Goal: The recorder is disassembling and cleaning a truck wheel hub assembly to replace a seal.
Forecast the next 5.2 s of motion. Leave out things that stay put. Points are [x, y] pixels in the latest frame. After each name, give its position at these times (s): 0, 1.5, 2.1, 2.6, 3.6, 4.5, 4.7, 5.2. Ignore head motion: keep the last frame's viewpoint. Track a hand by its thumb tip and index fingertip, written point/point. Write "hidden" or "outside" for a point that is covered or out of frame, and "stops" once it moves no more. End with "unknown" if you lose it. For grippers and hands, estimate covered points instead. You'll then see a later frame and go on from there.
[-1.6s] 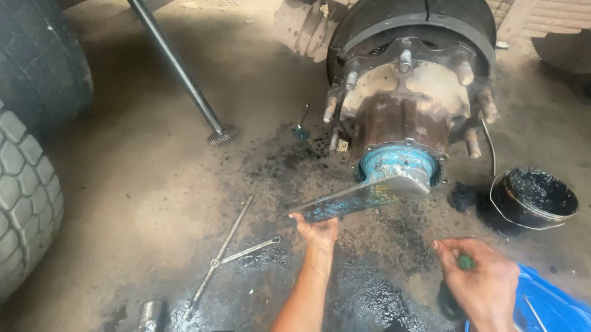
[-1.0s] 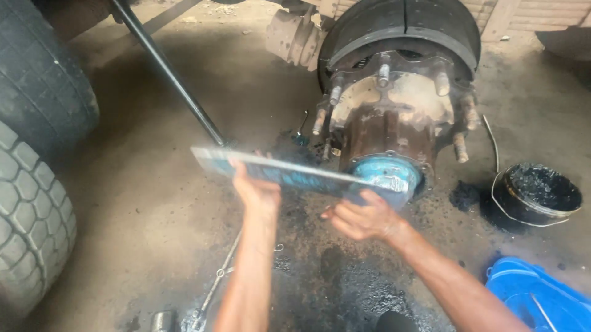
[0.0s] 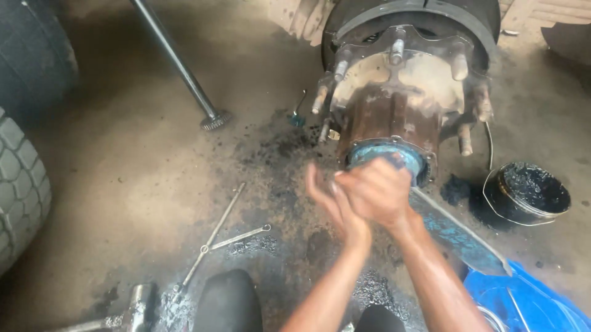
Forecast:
long blue hub socket wrench: [443, 224] [430, 240] [525, 261] [535, 222] outside outside outside [589, 235]
green rag: [397, 161] [403, 248] [456, 229] [453, 247] [531, 210] outside outside outside
left hand: [332, 180]/[312, 165] [407, 138]/[390, 121] [340, 162]/[318, 144] [341, 161]/[335, 146] [351, 149]/[332, 134] [357, 153]/[342, 137] [362, 144]/[351, 128] [375, 140]/[354, 126]
right hand: [348, 178]/[345, 176] [462, 251]/[425, 225] [515, 192]/[511, 193] [486, 212]/[487, 218] [509, 202]/[523, 172] outside outside [478, 216]/[472, 182]

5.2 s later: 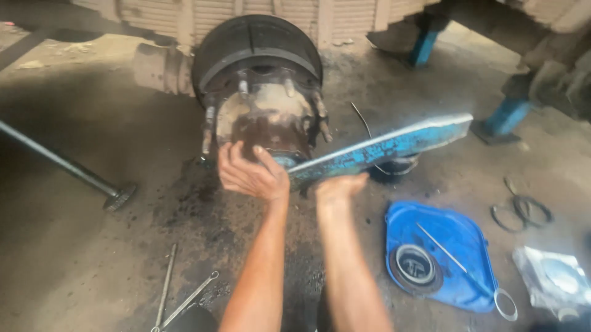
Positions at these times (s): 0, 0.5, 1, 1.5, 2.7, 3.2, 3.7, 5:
long blue hub socket wrench: [369, 153] [368, 147] [396, 192] [396, 192] [396, 192] [396, 192] [376, 157] [387, 200]
green rag: [568, 186] [576, 175] [285, 294] [319, 251] [319, 294] [237, 184] [247, 161] [375, 303]
left hand: [256, 145]/[239, 140] [258, 140]/[238, 138] [285, 278]/[288, 261] [325, 256]/[312, 230] [325, 287]/[324, 282] [256, 186]/[233, 166] [260, 158]/[246, 150] [336, 278]/[353, 277]
right hand: [369, 173]/[356, 151] outside [350, 313]/[319, 293] [394, 295]/[330, 278] [373, 315]/[349, 293] unknown

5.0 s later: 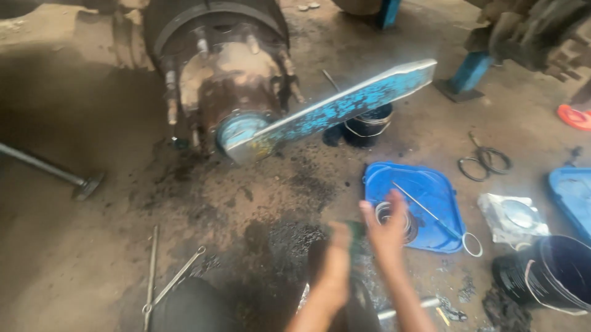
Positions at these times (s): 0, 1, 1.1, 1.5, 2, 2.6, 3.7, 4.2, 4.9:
long blue hub socket wrench: [332, 111] [332, 111] [332, 111] [332, 111] [332, 111] [332, 111] [332, 111] [332, 111] [355, 121]
green rag: [354, 238] [294, 227] [336, 233] [270, 203] [325, 214] [337, 204] [383, 233] [325, 211] hidden
left hand: [317, 221]/[333, 220] [303, 212]/[305, 204] [331, 222]/[322, 206] [279, 201]/[279, 201] [320, 217]/[321, 214] [338, 211]/[342, 200] [391, 245]/[366, 206] [321, 200]/[321, 191] [222, 194]/[227, 183]
right hand: [366, 207]/[393, 192] [327, 245]/[318, 213] [328, 248]/[318, 218] [320, 265]/[307, 232] [315, 268]/[312, 244] [320, 254]/[311, 238] [421, 215]/[398, 189] [349, 217]/[328, 194] [284, 150]/[294, 124]

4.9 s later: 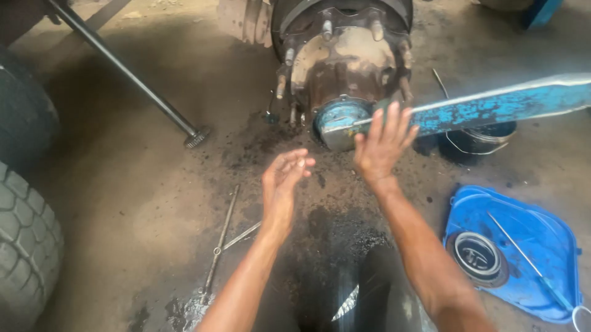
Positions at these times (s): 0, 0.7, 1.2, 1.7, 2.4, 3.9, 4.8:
long blue hub socket wrench: [452, 113] [446, 100] [365, 107] [371, 104] [384, 100] [398, 106] [396, 107]
green rag: hidden hidden hidden hidden [375, 162] [310, 87] [382, 60]
left hand: [301, 160]/[305, 152] [309, 129]/[308, 123] [279, 152]/[270, 141] [297, 127]/[290, 117] [288, 96]/[293, 89] [273, 91]/[268, 89] [272, 90]/[268, 89]
right hand: [363, 133]/[380, 109] [433, 96]/[436, 84] [371, 115]/[371, 110] unknown

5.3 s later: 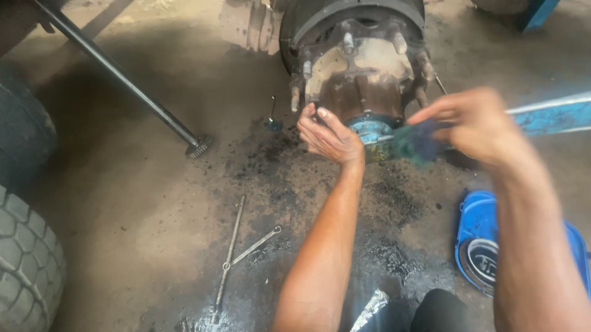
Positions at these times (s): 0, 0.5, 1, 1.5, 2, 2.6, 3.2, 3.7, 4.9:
long blue hub socket wrench: [517, 122] [471, 134] [480, 133] [472, 133] [479, 132] [486, 128] [486, 128] [486, 128] [512, 104]
green rag: [417, 142] [340, 178] [366, 86] [330, 128] [329, 133] [354, 211] [418, 141] [322, 205] [371, 156]
left hand: [322, 106]/[314, 104] [357, 178]/[337, 147] [360, 88]/[353, 69] [326, 125]/[336, 111] [331, 133]/[325, 124] [346, 214]/[355, 205] [330, 175]/[334, 166] [356, 110]/[351, 103] [370, 73]/[355, 71]
right hand: [437, 138]/[411, 119] [367, 156]/[358, 149] [403, 127]/[417, 114] [399, 126]/[415, 118] [391, 124]/[416, 115] [385, 203]/[388, 176] [420, 160]/[428, 141] [330, 203]/[329, 195] [362, 149]/[361, 142]

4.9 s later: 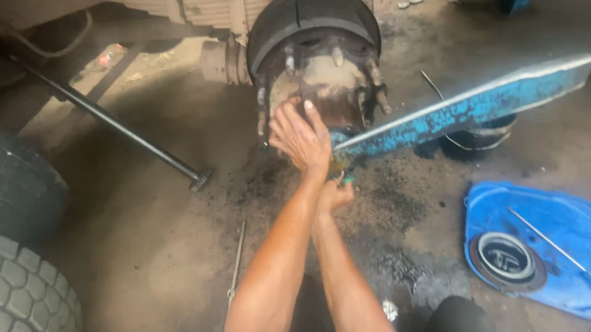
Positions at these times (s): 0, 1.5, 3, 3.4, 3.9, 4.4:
long blue hub socket wrench: [452, 113] [410, 137] [410, 130] [443, 126] [452, 120] [448, 119]
green rag: [345, 176] [396, 89] [346, 179] [235, 231] [374, 314] [495, 316]
left hand: [308, 102]/[297, 101] [279, 117]/[278, 112] [366, 133]/[338, 95] [362, 130]/[334, 96] [362, 126]/[336, 94] [360, 120]/[336, 97]
right hand: [335, 170]/[334, 163] [411, 87]/[417, 74] [313, 164]/[310, 160] [250, 227]/[243, 220] [372, 296]/[368, 296] [503, 307]/[495, 296]

